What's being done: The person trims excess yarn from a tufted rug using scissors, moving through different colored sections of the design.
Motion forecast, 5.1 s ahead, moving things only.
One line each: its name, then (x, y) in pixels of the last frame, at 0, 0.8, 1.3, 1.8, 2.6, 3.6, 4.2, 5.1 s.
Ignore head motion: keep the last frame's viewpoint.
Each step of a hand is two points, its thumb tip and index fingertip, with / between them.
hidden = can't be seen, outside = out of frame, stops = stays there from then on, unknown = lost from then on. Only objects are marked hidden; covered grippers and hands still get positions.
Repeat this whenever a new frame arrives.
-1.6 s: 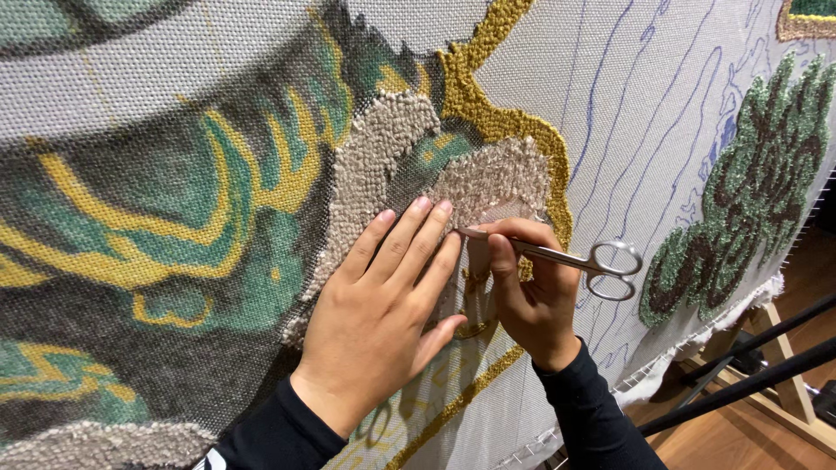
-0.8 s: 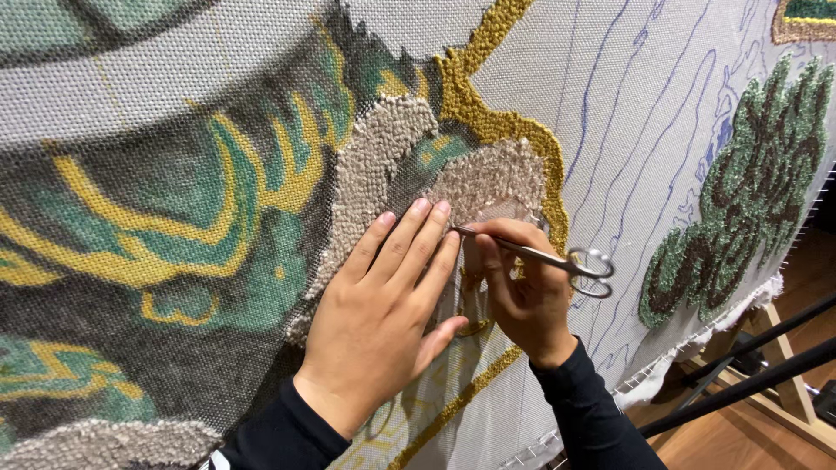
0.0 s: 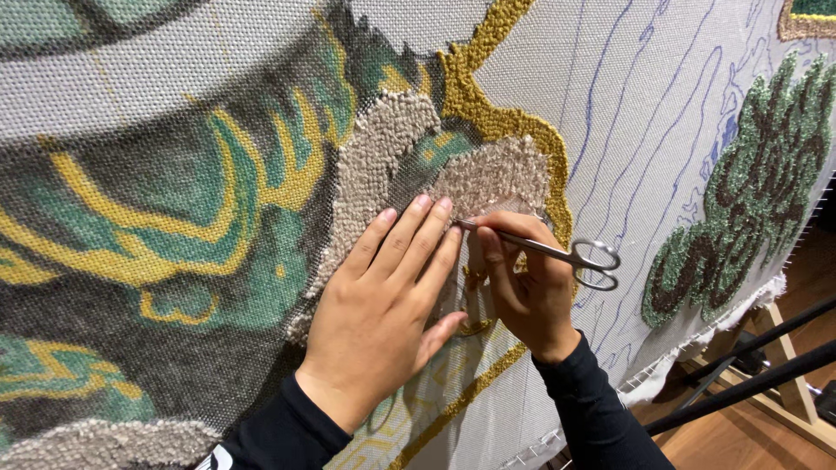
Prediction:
small steel scissors: (541, 248) (563, 256) (563, 256) (569, 255) (549, 247) (557, 247) (583, 249) (549, 248)
right hand: (486, 238)/(484, 222) (503, 240)/(501, 224) (505, 241)/(505, 224) (507, 235)/(508, 220) (491, 232)/(492, 216) (497, 231)/(495, 213) (517, 231)/(515, 215) (487, 226)/(488, 209)

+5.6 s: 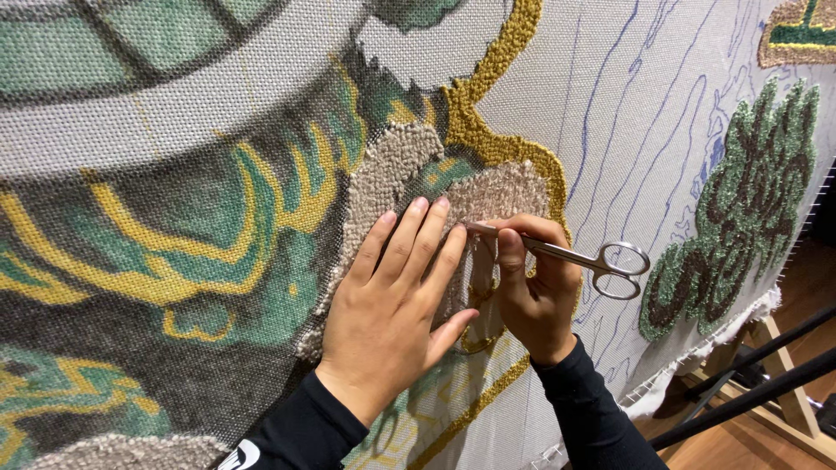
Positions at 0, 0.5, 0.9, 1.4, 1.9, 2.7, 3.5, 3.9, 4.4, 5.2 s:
small steel scissors: (562, 253) (548, 246) (569, 252) (553, 234) (569, 251) (560, 252) (554, 248) (538, 246) (568, 250) (562, 248)
right hand: (503, 239)/(504, 225) (490, 232)/(486, 220) (507, 239)/(508, 224) (493, 224)/(492, 213) (508, 237)/(507, 225) (501, 235)/(500, 221) (497, 236)/(495, 222) (483, 228)/(485, 216) (510, 233)/(509, 220) (503, 231)/(503, 219)

